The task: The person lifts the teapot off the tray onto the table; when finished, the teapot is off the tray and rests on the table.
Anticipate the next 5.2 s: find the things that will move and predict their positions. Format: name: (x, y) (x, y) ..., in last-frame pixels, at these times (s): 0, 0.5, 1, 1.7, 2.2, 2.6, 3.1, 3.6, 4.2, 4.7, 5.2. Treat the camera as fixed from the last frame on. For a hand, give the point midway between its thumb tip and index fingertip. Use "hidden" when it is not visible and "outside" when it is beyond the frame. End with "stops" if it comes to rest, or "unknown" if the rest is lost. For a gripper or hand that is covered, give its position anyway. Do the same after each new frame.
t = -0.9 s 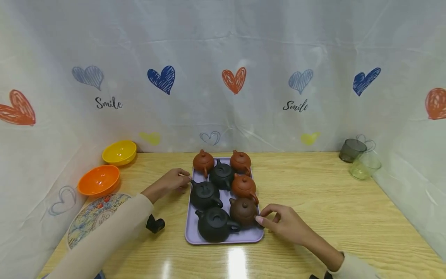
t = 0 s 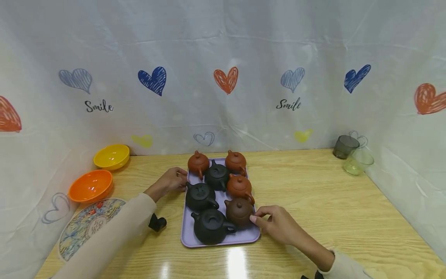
dark brown clay teapot: (239, 212) (242, 213) (245, 211) (253, 195) (257, 181) (261, 170) (264, 161) (262, 157) stops
right hand: (250, 222) (253, 217) (259, 216) (267, 199) (271, 182) (273, 170) (276, 159) (273, 157) (271, 156) (278, 150) (277, 157)

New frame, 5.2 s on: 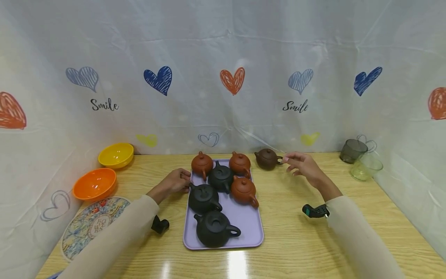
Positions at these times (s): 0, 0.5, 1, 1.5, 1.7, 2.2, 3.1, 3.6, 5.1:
reddish-orange clay teapot: (243, 191) (243, 191) (243, 191) (243, 191) (243, 191) (244, 191) (246, 195) (252, 189) (271, 177)
right hand: (283, 159) (265, 187) (253, 202) (249, 202) (249, 202) (251, 201) (256, 197) (263, 192) (283, 176)

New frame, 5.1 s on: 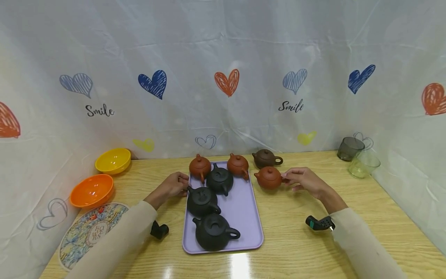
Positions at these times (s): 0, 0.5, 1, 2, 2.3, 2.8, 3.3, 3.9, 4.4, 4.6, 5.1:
right hand: (281, 176) (280, 175) (279, 175) (280, 174) (266, 190) (239, 223) (228, 236) (227, 236) (229, 235) (230, 235) (233, 232)

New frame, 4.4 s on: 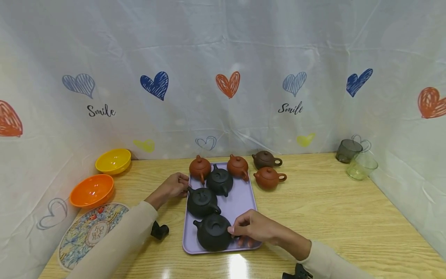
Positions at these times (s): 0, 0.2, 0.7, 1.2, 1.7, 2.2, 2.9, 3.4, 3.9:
large black clay teapot: (215, 232) (215, 233) (216, 231) (224, 229) (240, 223) (259, 215) (277, 208) (276, 207) (274, 204)
right hand: (229, 235) (230, 235) (233, 232) (243, 231) (260, 225) (278, 215) (294, 208) (292, 208) (290, 204)

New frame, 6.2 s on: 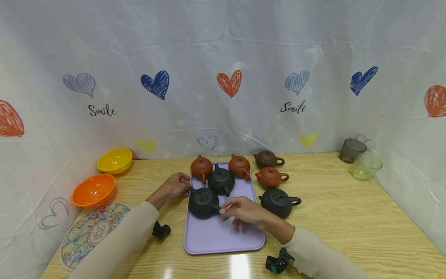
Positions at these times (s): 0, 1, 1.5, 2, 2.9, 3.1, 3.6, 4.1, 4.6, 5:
wide black clay teapot: (204, 202) (204, 204) (206, 206) (212, 208) (231, 219) (236, 221) (249, 230) (269, 238) (287, 240) (288, 241)
right hand: (219, 213) (211, 214) (215, 216) (223, 219) (248, 230) (254, 233) (271, 242) (292, 247) (310, 246) (311, 244)

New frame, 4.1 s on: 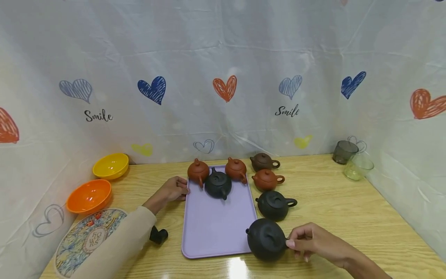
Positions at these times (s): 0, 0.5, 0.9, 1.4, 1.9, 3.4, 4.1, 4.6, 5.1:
wide black clay teapot: (266, 239) (284, 241) stops
right hand: (289, 247) (306, 246) (307, 244) (306, 242) (305, 240) (238, 189) (223, 190) (220, 197) (223, 195)

